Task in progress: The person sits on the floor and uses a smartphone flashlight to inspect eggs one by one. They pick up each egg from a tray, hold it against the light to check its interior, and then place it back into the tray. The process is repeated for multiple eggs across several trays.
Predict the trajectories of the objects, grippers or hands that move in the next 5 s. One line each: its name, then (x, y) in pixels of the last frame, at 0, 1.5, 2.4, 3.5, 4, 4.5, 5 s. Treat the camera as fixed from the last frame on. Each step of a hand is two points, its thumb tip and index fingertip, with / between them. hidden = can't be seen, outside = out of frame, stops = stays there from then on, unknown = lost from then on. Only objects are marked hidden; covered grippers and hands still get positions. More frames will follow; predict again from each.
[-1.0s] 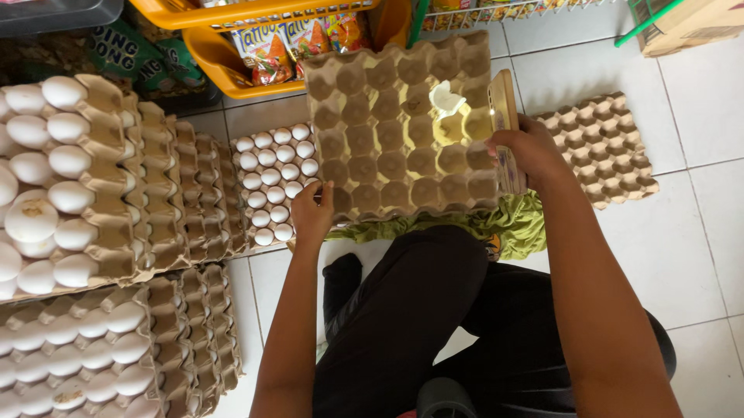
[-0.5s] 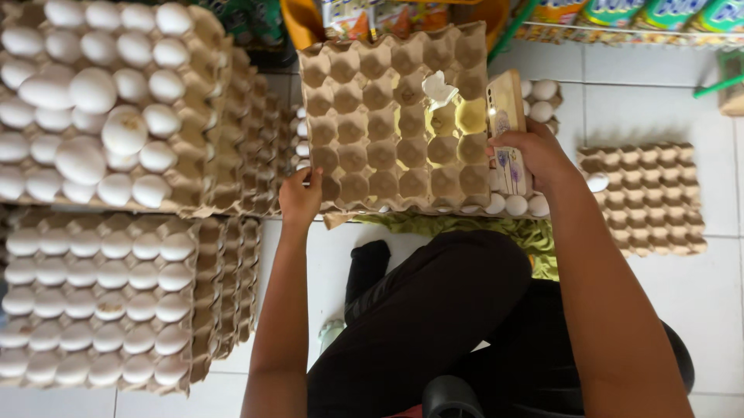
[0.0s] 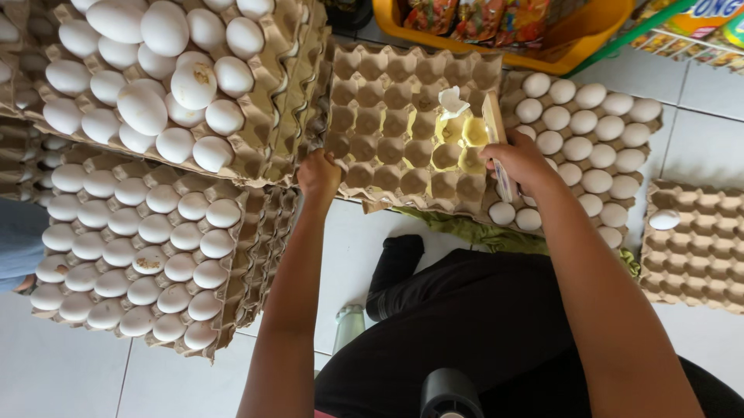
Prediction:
smartphone in a cream floral case: (498, 146) (462, 168) (457, 170) (465, 170) (511, 168) (520, 177) (604, 201)
left hand: (331, 153)/(326, 158) (346, 169)/(331, 150) (361, 170)/(353, 154) (385, 171)/(373, 152) (446, 211)/(444, 212) (442, 210)/(442, 208) (510, 189)/(509, 162)
right hand: (482, 152)/(484, 144) (450, 174)/(456, 163) (446, 176)/(453, 165) (452, 175)/(465, 161) (497, 179)/(506, 170) (506, 183)/(512, 173) (583, 211)/(584, 191)

